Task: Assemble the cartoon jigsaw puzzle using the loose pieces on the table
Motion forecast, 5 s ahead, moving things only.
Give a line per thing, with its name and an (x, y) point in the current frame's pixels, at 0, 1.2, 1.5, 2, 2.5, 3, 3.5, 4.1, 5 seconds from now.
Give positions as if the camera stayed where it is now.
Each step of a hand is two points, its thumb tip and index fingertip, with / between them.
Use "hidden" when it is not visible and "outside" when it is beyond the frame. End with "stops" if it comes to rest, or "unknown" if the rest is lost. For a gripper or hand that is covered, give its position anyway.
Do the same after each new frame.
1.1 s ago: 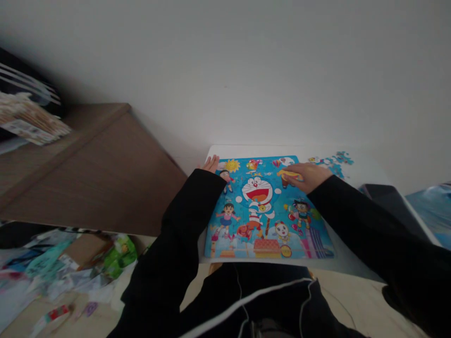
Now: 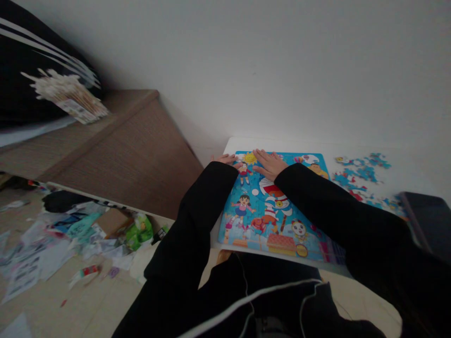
blue jigsaw piece: hidden hidden hidden (334, 178) (249, 188) (244, 189) (244, 190) (249, 183) hidden
left hand: (240, 164)/(238, 158) (234, 229)/(239, 194) (236, 232)/(243, 199) (235, 221)/(237, 201) (233, 208)/(232, 201) (235, 208)/(234, 199) (235, 208)/(234, 195) (234, 212)/(236, 197) (232, 213)/(236, 198)
right hand: (253, 167)/(253, 152) (340, 205)/(334, 197) (385, 177)/(382, 173) (338, 183)/(336, 174) (248, 195)/(244, 189) (240, 194)/(237, 192) (239, 195)/(237, 192) (342, 235)/(337, 229) (367, 208)/(366, 199)

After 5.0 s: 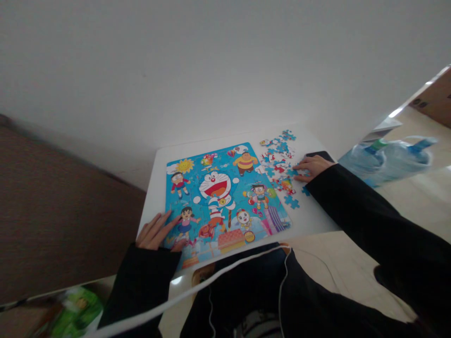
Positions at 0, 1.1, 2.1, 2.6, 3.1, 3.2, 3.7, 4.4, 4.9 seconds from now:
left hand: (179, 236)/(178, 217) (182, 234)/(178, 221) (183, 232)/(176, 215) (184, 231)/(177, 212) (184, 228)/(178, 213) (184, 228)/(177, 213) (192, 260)/(186, 241) (196, 264)/(186, 246) (194, 262)/(184, 243)
right hand: (293, 176)/(291, 169) (173, 205)/(164, 211) (187, 204)/(183, 203) (187, 204)/(184, 205) unknown

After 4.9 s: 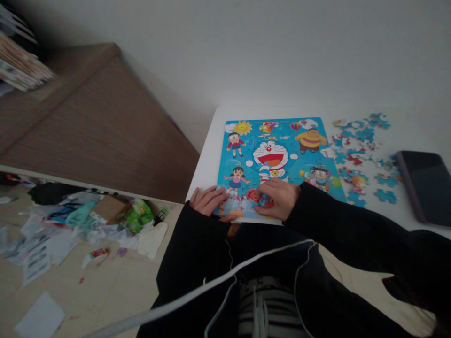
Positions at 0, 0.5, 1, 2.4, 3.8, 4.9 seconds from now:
jigsaw piece with red circle pattern: hidden hidden hidden (360, 160) (362, 164) (334, 217)
left hand: (233, 213)/(228, 195) (230, 207)/(226, 191) (278, 222)/(274, 197) (274, 213)/(284, 202) (272, 211)/(285, 201) (305, 222)/(313, 208)
right hand: (255, 204)/(259, 200) (277, 194)/(265, 189) (303, 219)/(290, 211) (330, 219)/(327, 209) (359, 175)/(355, 166) (316, 221)/(321, 211)

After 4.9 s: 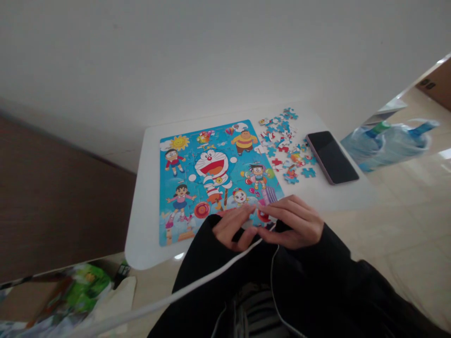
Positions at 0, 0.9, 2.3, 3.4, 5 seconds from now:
jigsaw piece with red circle pattern: (264, 216) (241, 225) (202, 213) stops
left hand: (251, 226)/(255, 209) (237, 211)/(233, 193) (195, 220)/(196, 215) (204, 249)/(206, 242) (201, 243)/(200, 231)
right hand: (257, 222)/(256, 213) (247, 233)/(243, 224) (203, 214)/(206, 214) (227, 223)/(228, 234) (260, 192)/(261, 177)

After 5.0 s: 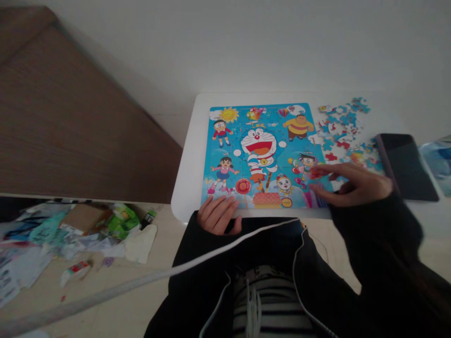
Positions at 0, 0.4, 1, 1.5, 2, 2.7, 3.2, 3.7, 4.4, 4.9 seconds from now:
red and orange jigsaw piece: (315, 174) (251, 184) (246, 190) (245, 191) (255, 180) (252, 185) (251, 185) (253, 180) (255, 173) (255, 173)
left hand: (236, 214)/(237, 203) (241, 204)/(240, 193) (242, 208)/(246, 202) (241, 208)/(243, 210) (251, 218)/(252, 215) (244, 205)/(247, 193) (245, 204)/(245, 188) (245, 201)/(246, 187) (245, 204)/(246, 186) (241, 204)/(244, 190)
right hand: (308, 182)/(311, 167) (242, 186)/(247, 181) (246, 194)/(245, 187) (247, 194)/(247, 187) (249, 181)/(252, 178) (248, 184)/(244, 179) (247, 186)/(244, 184) unknown

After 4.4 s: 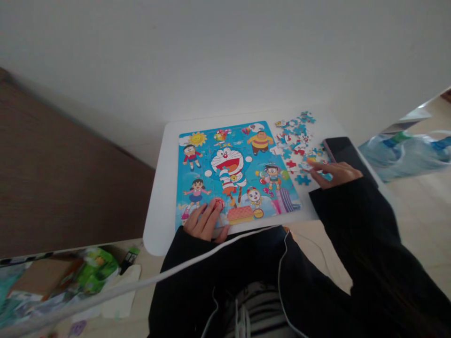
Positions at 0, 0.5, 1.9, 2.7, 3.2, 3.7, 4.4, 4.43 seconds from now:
pale blue and white jigsaw piece: hidden hidden hidden hidden hidden (280, 144) (247, 176) (238, 188)
left hand: (224, 222)/(221, 204) (220, 223)/(219, 209) (221, 246)/(226, 238) (221, 240)/(224, 233) (224, 224)/(227, 220) (218, 231)/(223, 226) (206, 242)/(211, 235) (207, 241)/(211, 233)
right hand: (308, 169)/(308, 162) (308, 164)/(311, 157) (304, 179)/(302, 174) (305, 185)/(304, 178) (326, 160)/(324, 154) (281, 149)/(276, 142) (247, 172)/(249, 169) (238, 184)/(239, 180)

